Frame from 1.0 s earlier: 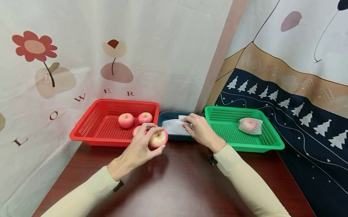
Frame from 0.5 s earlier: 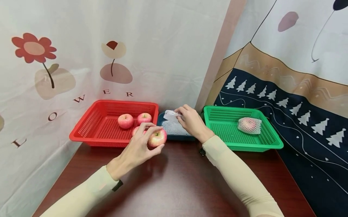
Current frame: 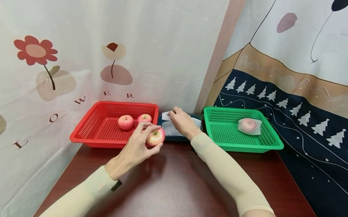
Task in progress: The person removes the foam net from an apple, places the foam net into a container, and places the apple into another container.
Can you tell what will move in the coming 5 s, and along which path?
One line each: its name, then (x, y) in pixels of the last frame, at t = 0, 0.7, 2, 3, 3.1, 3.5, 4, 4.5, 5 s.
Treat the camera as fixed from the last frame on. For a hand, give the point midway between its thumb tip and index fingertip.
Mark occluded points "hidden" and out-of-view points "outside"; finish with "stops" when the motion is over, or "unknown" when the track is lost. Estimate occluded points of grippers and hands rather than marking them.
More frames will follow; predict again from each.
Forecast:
red apple: (156, 137) (156, 137) (151, 132) (137, 122) (136, 121) (131, 124) (128, 126) (127, 130) (127, 133)
white foam net: (167, 116) (168, 126) (172, 125) stops
left hand: (156, 137) (157, 137) (150, 131) (135, 122) (134, 121) (127, 123) (126, 124) (125, 130) (125, 133)
right hand: (164, 117) (162, 131) (170, 131) (192, 130) (194, 129) (201, 125) (210, 122) (214, 121) (217, 120)

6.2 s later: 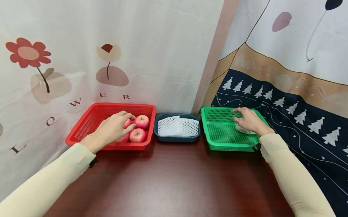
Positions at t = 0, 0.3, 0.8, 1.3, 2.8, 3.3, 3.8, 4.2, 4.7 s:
left hand: (130, 124) (135, 125) (146, 132) (160, 141) (193, 142) (203, 142) (208, 136) (208, 135) unknown
right hand: (228, 115) (231, 115) (234, 117) (235, 118) (239, 125) stops

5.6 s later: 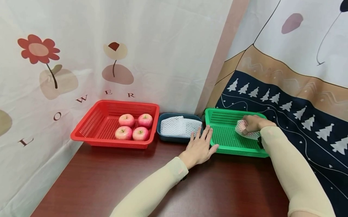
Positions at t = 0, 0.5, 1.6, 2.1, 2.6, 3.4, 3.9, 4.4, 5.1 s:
red apple: (245, 127) (239, 127) (225, 127) (220, 127) (212, 130) (203, 137) (195, 142) (191, 146) (183, 152)
white foam net: (244, 128) (238, 128) (224, 128) (219, 128) (212, 130) (202, 138) (195, 142) (191, 146) (188, 153)
right hand: (238, 127) (233, 127) (219, 128) (215, 128) (207, 129) (197, 137) (189, 142) (184, 146) (178, 147)

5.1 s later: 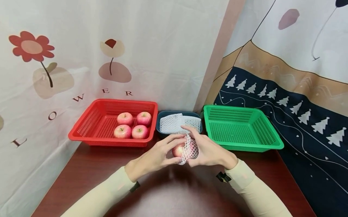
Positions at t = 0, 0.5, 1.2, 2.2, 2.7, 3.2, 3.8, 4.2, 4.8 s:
red apple: (184, 149) (182, 149) (179, 148) (170, 141) (169, 140) (170, 138) (167, 135) (162, 133) (158, 133)
white foam net: (189, 149) (188, 149) (185, 147) (179, 139) (179, 139) (183, 140) (186, 141) (186, 136) (181, 123)
left hand: (179, 152) (176, 151) (173, 152) (169, 144) (168, 144) (170, 142) (166, 138) (162, 135) (158, 134)
right hand: (178, 144) (176, 144) (174, 144) (177, 142) (180, 143) (185, 143) (185, 136) (185, 132) (187, 118)

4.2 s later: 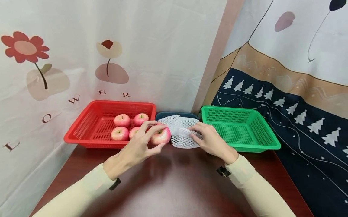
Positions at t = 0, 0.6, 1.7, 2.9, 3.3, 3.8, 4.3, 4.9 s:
red apple: (160, 135) (156, 135) (153, 136) (146, 132) (142, 130) (136, 126) (130, 122) (123, 120)
white foam net: (185, 137) (179, 124) (175, 126) stops
left hand: (160, 137) (156, 136) (153, 137) (146, 133) (141, 130) (135, 127) (129, 121) (121, 117)
right hand: (184, 134) (185, 119) (170, 130) (174, 131) (175, 130) (180, 130) (188, 130) (195, 130)

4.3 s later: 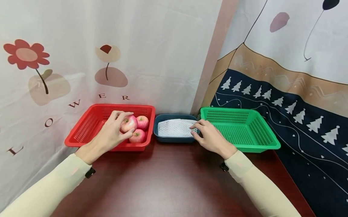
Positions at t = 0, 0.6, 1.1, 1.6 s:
red apple: (128, 124) (122, 122) (113, 119) (107, 119)
left hand: (128, 123) (120, 120) (110, 116) (104, 116)
right hand: (186, 132) (194, 131) (201, 130) (207, 129)

